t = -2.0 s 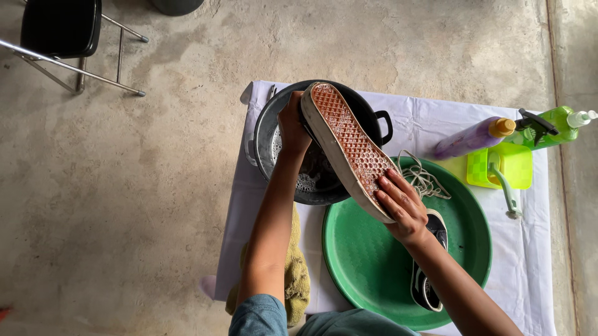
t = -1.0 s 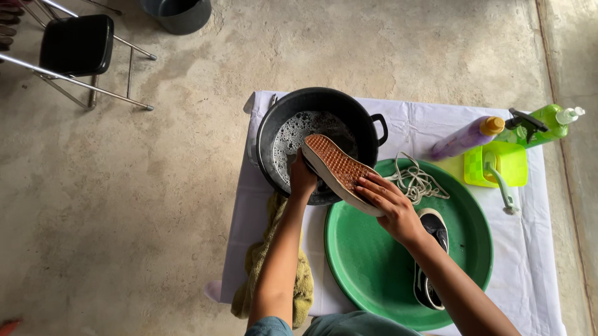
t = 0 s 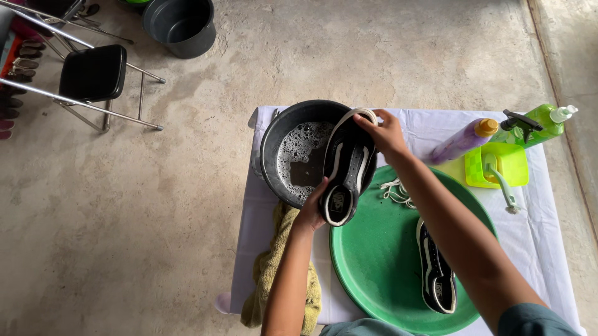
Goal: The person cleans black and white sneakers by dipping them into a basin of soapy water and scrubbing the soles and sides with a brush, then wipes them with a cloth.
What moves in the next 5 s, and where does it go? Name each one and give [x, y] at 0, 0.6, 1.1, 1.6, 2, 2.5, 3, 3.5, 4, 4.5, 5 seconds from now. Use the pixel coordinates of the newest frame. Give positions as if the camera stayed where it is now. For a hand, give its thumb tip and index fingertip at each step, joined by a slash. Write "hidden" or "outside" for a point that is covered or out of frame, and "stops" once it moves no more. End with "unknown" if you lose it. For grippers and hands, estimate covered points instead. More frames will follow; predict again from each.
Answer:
black and white sneaker: [348, 168] [315, 166] [323, 170] [316, 175] [312, 177] [344, 194] [378, 216] [388, 225] stops
black and white sneaker: [435, 265] [435, 265] [435, 265] [435, 265] [435, 265] [435, 265] [435, 265] [435, 265] [435, 265] [435, 265] [432, 247]
left hand: [324, 182]/[346, 186] [307, 173]/[321, 171] [313, 183]/[326, 184] [307, 189]/[319, 188] [302, 188]/[316, 187] [335, 213]/[338, 196] [366, 223]/[370, 215] [377, 232]/[371, 221] [377, 239]/[358, 220] [388, 262]/[372, 243] [383, 262]/[371, 243]
right hand: [358, 118]/[365, 116] [343, 157]/[341, 159] [353, 152]/[321, 139] [346, 151]/[318, 138] [331, 156]/[329, 158] [353, 201]/[363, 176] [391, 228]/[403, 207] [391, 247]/[411, 221] [383, 239]/[400, 220] [441, 285]/[456, 269] [436, 264]/[442, 257]

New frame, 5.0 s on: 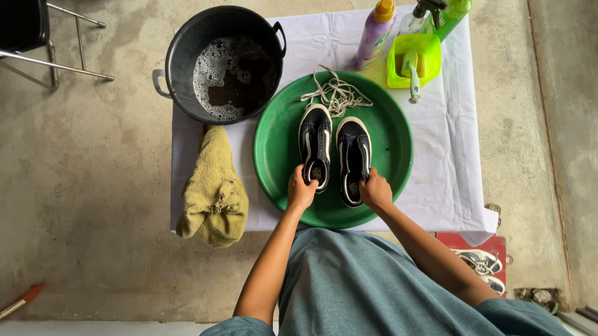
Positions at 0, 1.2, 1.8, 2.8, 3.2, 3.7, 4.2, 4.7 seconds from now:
black and white sneaker: [315, 147] [294, 144] stops
black and white sneaker: [354, 161] [267, 113] [228, 91] [210, 85] [211, 81] [200, 79] [212, 86] [212, 78]
left hand: [315, 182]/[304, 166] [259, 131]/[277, 124] [217, 88]/[240, 87] [229, 80]/[196, 89] [199, 96]/[214, 86] [224, 80]/[213, 74] [228, 92]/[202, 90] [231, 88]/[235, 87]
right hand: [363, 179]/[370, 173] [289, 132]/[287, 120] [241, 105]/[252, 108] [268, 66]/[265, 74] [170, 102]/[163, 70] [218, 81]/[233, 60] [230, 99]/[241, 69] [242, 73]/[248, 73]

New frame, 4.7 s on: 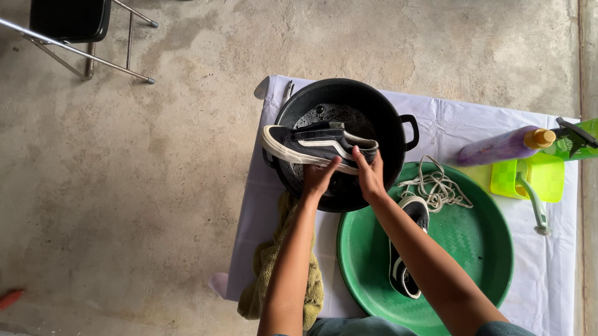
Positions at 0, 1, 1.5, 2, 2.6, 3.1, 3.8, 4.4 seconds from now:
black and white sneaker: [320, 147] [333, 167] [315, 153] [312, 151] [308, 154] [315, 156] [319, 161] [318, 161]
left hand: [338, 160]/[334, 153] [312, 159]/[346, 182] [336, 162]/[304, 143] [329, 159]/[282, 151] [315, 159]/[282, 153] [325, 162]/[290, 152] [324, 168]/[294, 152] [330, 166]/[292, 151]
right hand: [356, 148]/[356, 144] [351, 153]/[343, 154] [328, 138]/[326, 150] [362, 137]/[356, 141] [323, 163]/[322, 138] [331, 168]/[331, 145] [361, 134]/[355, 141] [345, 143]/[352, 144]

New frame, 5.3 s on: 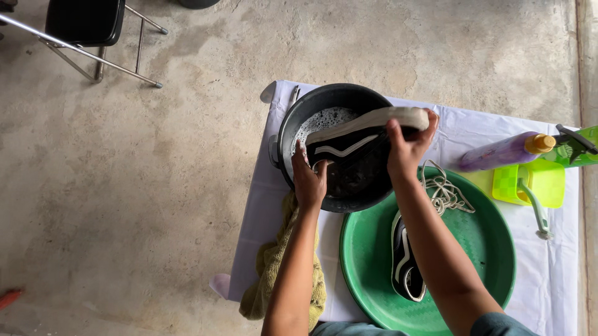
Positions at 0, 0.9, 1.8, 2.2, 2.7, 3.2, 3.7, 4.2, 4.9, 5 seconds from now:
black and white sneaker: [363, 137] [348, 154] [351, 154] [360, 153] [352, 141] [338, 148] stops
left hand: [324, 157]/[299, 143] [330, 159]/[330, 153] [337, 160]/[334, 159] [318, 168]/[318, 169] [357, 150]/[336, 150] [336, 138]/[347, 143] [319, 133]/[316, 141] [332, 142]/[338, 149] [327, 137]/[340, 137] [328, 137]/[342, 137]
right hand: [391, 123]/[421, 111] [362, 159]/[389, 146] [378, 157]/[394, 154] [388, 152]/[403, 151] [367, 162]/[388, 151] [360, 176]/[357, 151] [353, 181]/[351, 156] [355, 184]/[350, 157] [348, 191]/[348, 161] [356, 182]/[359, 153]

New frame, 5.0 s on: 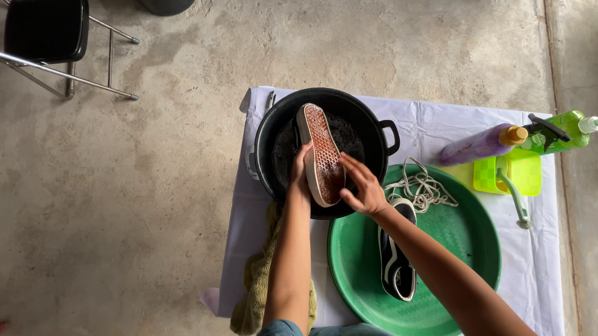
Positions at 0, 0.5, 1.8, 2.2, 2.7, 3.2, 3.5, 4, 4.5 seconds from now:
black and white sneaker: [320, 154] [312, 166] [324, 175] [322, 175] [342, 175] [333, 182] [328, 172] [299, 165] [290, 154]
left hand: [309, 140]/[324, 139] [303, 154]/[314, 155] [328, 168]/[313, 154] [330, 170]/[318, 153] [315, 157]/[332, 158] [299, 158]/[324, 158] [296, 159]/[321, 155] [285, 167]/[286, 155] [296, 163]/[280, 152]
right hand: [338, 188]/[340, 158] [345, 153]/[342, 160] [303, 127]/[315, 123] [314, 146]/[311, 118] [341, 112]/[334, 112] [331, 168]/[337, 137] [338, 211]/[346, 177] [345, 143]/[340, 149] [308, 177]/[304, 155]

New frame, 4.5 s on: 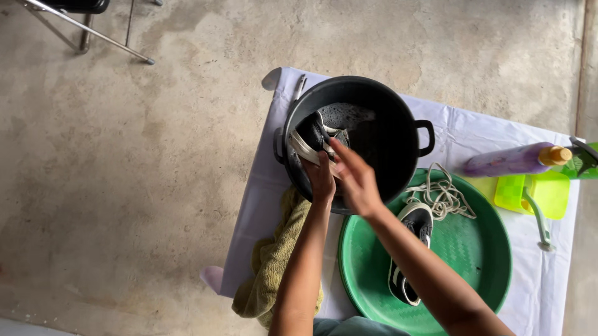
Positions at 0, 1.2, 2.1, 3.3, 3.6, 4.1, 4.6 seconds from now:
black and white sneaker: [316, 142] [321, 158] [334, 163] [336, 166] [339, 164] [349, 148] [337, 154]
left hand: [323, 152]/[305, 139] [312, 169]/[305, 151] [349, 175]/[310, 152] [351, 193]/[342, 168] [348, 191]/[346, 170] [362, 201]/[334, 151] [335, 171]/[319, 155]
right hand: [340, 167]/[336, 144] [352, 136]/[338, 150] [358, 155]/[358, 165] [349, 152]/[348, 166] [345, 158]/[357, 169] [345, 177]/[353, 170] [336, 193]/[338, 184]

